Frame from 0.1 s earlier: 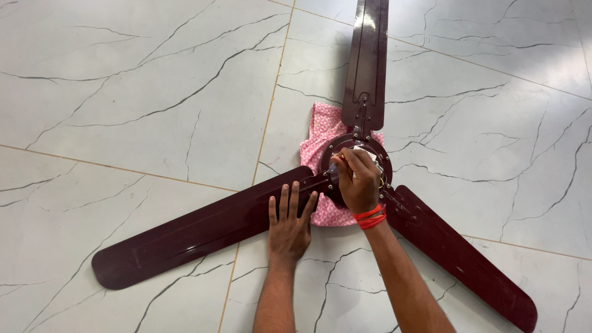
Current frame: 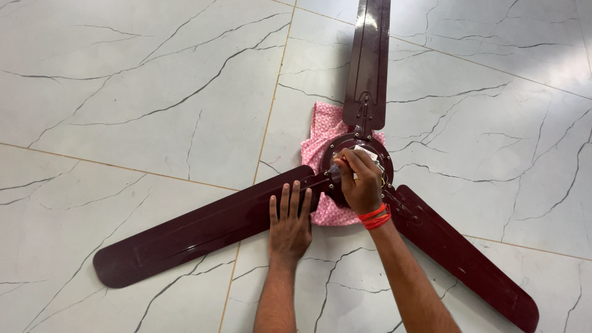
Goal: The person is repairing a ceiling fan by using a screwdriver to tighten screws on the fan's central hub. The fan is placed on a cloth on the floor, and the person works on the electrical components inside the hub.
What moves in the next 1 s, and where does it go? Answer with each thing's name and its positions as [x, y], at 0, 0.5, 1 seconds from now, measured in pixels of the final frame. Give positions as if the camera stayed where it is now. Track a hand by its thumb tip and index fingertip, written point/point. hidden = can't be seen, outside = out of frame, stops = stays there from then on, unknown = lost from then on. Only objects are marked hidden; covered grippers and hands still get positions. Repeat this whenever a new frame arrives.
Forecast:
right hand: [335, 159]/[339, 151] [333, 166]/[329, 162] [336, 159]/[346, 153]

